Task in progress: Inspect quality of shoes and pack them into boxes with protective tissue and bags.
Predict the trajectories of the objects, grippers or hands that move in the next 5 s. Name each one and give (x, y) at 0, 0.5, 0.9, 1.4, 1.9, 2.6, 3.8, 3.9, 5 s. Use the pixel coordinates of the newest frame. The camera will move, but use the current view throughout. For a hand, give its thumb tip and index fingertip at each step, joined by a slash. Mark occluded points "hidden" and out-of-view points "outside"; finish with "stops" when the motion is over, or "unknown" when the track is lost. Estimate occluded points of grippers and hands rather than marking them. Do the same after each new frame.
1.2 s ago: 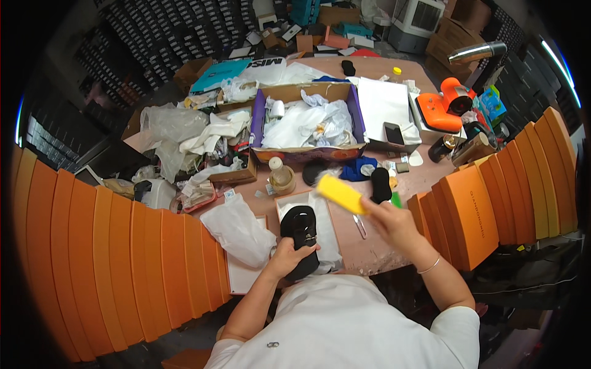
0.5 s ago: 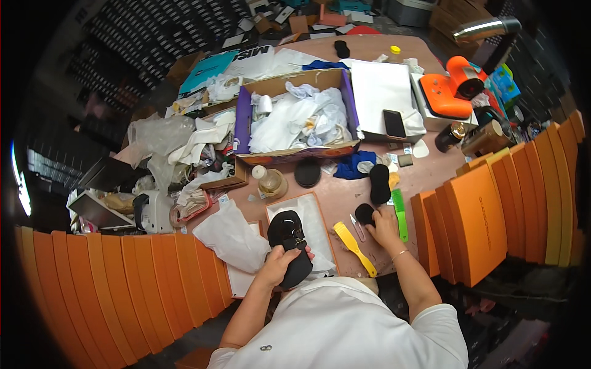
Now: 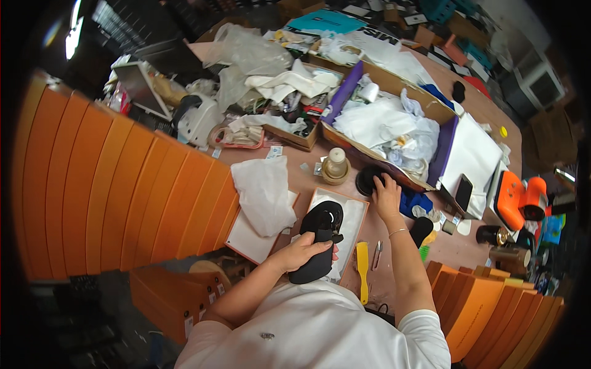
black shoe with buckle: (317, 240) (304, 242) (303, 231) (280, 209) (285, 210) (298, 236) (260, 233) stops
black oval polishing sponge: (374, 178) (354, 241) (315, 224) hidden hidden (348, 248) (348, 257) (335, 256) (362, 290)
white protective shoe bag: (340, 251) (340, 251) (340, 251) (340, 251) (340, 251) (340, 251) (340, 251) (319, 262) (315, 247)
left hand: (330, 244)/(333, 247) (313, 262)/(313, 257) (281, 210)/(310, 217) (265, 184)/(293, 196) (280, 189)/(304, 204) (296, 233)/(317, 243) (307, 250)/(315, 245) (314, 247)/(321, 244) (283, 199)/(298, 195)
right hand: (376, 191)/(378, 176) (359, 251)/(344, 239) (317, 246)/(314, 229) (293, 257)/(290, 245) (304, 261)/(307, 250) (346, 258)/(347, 247) (352, 256)/(355, 249) (338, 258)/(342, 247) (348, 292)/(357, 263)

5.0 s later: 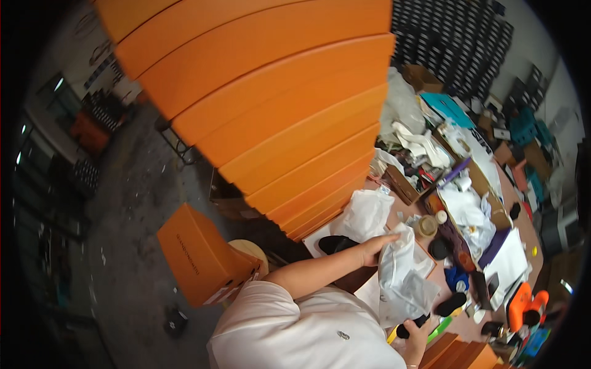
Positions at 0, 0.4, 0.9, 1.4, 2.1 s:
black oval polishing sponge: (411, 327) (453, 333) (414, 310) (402, 285) (408, 287)
black shoe with buckle: hidden (462, 287) (418, 258) (418, 240) (408, 277)
white protective shoe bag: (402, 277) (385, 240) (379, 244) stops
left hand: (401, 228)/(407, 231) (395, 282)/(406, 273) (418, 244)/(427, 252) (425, 236)/(423, 241) (395, 302)/(400, 292)
right hand: (408, 322)/(420, 303) (466, 319)/(461, 310) (428, 306)/(419, 299) (403, 295)/(408, 283) (416, 283)/(418, 284)

